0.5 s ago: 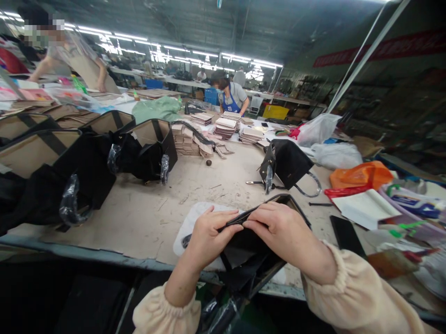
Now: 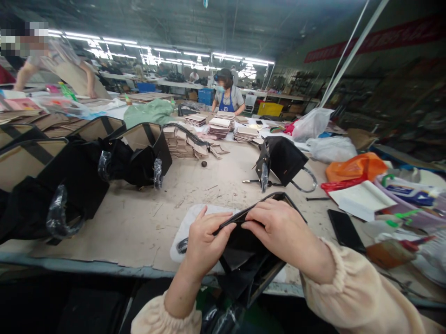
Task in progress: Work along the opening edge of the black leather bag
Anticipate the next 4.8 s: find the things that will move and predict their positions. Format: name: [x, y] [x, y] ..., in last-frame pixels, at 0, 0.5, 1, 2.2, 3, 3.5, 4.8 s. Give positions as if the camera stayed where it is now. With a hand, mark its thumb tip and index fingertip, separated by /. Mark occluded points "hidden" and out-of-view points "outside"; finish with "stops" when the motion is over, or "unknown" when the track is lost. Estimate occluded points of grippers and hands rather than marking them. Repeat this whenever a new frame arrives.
black leather bag: [252, 255] [254, 253] [254, 251] [257, 248] stops
left hand: [231, 226]/[237, 221] [232, 224]/[237, 221] [233, 226]/[237, 223] [235, 222]/[235, 222] [240, 223]/[238, 227] [239, 220]/[236, 223] [241, 218]/[237, 223]
right hand: [245, 223]/[249, 226] [253, 214]/[256, 219] [253, 212]/[260, 220] [260, 210]/[263, 215] [260, 209]/[264, 214] [259, 207]/[263, 213] [263, 204]/[268, 209]

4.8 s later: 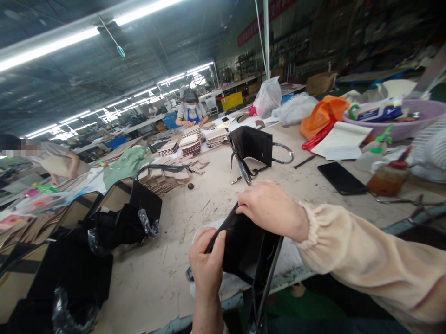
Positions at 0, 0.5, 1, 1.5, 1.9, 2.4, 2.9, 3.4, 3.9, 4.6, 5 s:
black leather bag: [249, 252] [250, 253] [250, 257] [259, 250] [260, 251] [259, 251] [261, 248] [267, 247] [269, 246] [269, 242] [262, 241]
left hand: [224, 232]/[224, 239] [224, 233]/[225, 239] [228, 219]/[227, 217] [231, 214]/[227, 229] [234, 215]/[228, 230] [232, 214]/[227, 229] [238, 205]/[232, 217] [240, 205]/[232, 218] [240, 206]/[235, 217] [244, 193]/[239, 203] [244, 192]/[238, 201]
right hand: [238, 208]/[247, 209] [238, 207]/[241, 203] [237, 202]/[240, 204] [252, 193]/[245, 190] [251, 191]/[248, 195] [250, 191]/[250, 196] [256, 190]/[250, 189] [258, 185]/[256, 189] [259, 184]/[258, 191] [288, 189]/[281, 177] [301, 194]/[290, 189]

